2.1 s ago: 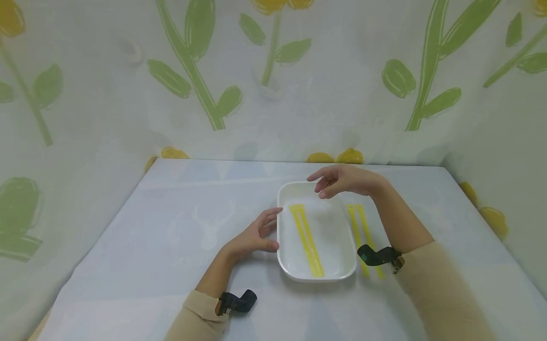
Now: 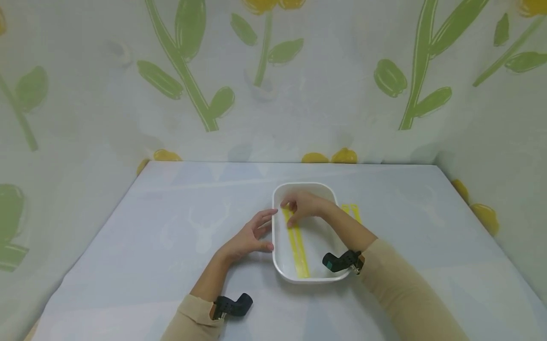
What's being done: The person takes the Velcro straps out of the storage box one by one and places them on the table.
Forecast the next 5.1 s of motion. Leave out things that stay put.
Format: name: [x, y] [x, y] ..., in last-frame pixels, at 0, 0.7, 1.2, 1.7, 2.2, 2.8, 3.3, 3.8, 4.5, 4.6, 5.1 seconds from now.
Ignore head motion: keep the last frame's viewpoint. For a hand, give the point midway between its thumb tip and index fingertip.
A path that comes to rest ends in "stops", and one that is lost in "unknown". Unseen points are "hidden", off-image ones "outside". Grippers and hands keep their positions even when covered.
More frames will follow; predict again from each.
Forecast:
yellow Velcro strap: [292, 242] [289, 243] [288, 239] [282, 230] [285, 226] [290, 219] [287, 216] [283, 217] [282, 212] [286, 202] [294, 198]
right hand: [282, 217] [280, 215] [280, 214] [279, 206] [278, 198] [279, 188] [276, 186] [272, 186] [273, 179] [276, 176] [286, 171]

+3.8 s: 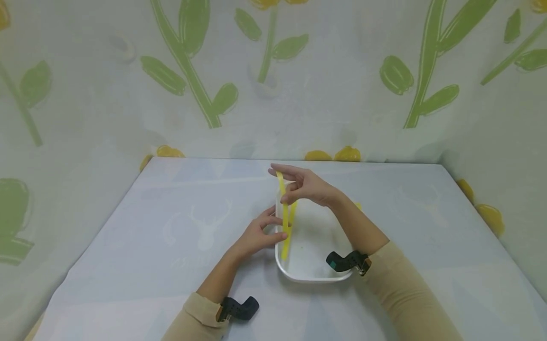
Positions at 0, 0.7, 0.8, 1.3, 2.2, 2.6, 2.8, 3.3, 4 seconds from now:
yellow Velcro strap: [285, 215] [285, 211] [289, 201] [297, 197] [335, 194] [356, 198] [361, 201] [376, 213] [386, 234]
right hand: [275, 184] [276, 178] [280, 174] [289, 169] [329, 166] [350, 171] [356, 173] [370, 185] [375, 209]

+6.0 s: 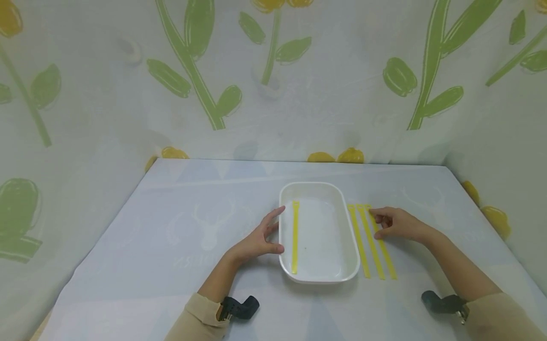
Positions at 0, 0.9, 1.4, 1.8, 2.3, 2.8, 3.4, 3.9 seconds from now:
right hand: [371, 224] [368, 212] [359, 204] [351, 197] [338, 187] [319, 183] [314, 185] [302, 190]

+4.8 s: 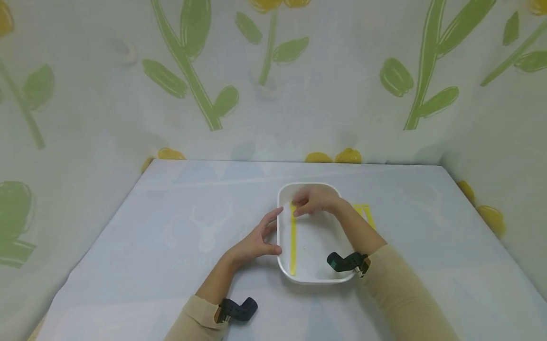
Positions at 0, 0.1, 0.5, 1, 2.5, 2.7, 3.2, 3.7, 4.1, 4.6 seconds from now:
yellow Velcro strap: [293, 239] [293, 240] [296, 240] [298, 241] [299, 228] [298, 225] [298, 215] [310, 203] [326, 194] [349, 191]
right hand: [294, 213] [292, 213] [288, 215] [288, 217] [286, 204] [285, 202] [288, 191] [302, 177] [320, 168] [343, 166]

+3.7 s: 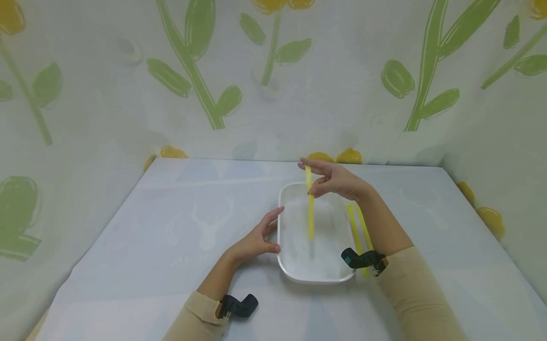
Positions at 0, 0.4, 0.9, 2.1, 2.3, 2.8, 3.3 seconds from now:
yellow Velcro strap: [311, 202] [327, 194] [349, 191] [395, 222] [395, 232] [393, 240] [393, 239]
right hand: [303, 177] [321, 168] [344, 166] [387, 199] [385, 209] [384, 216] [381, 221]

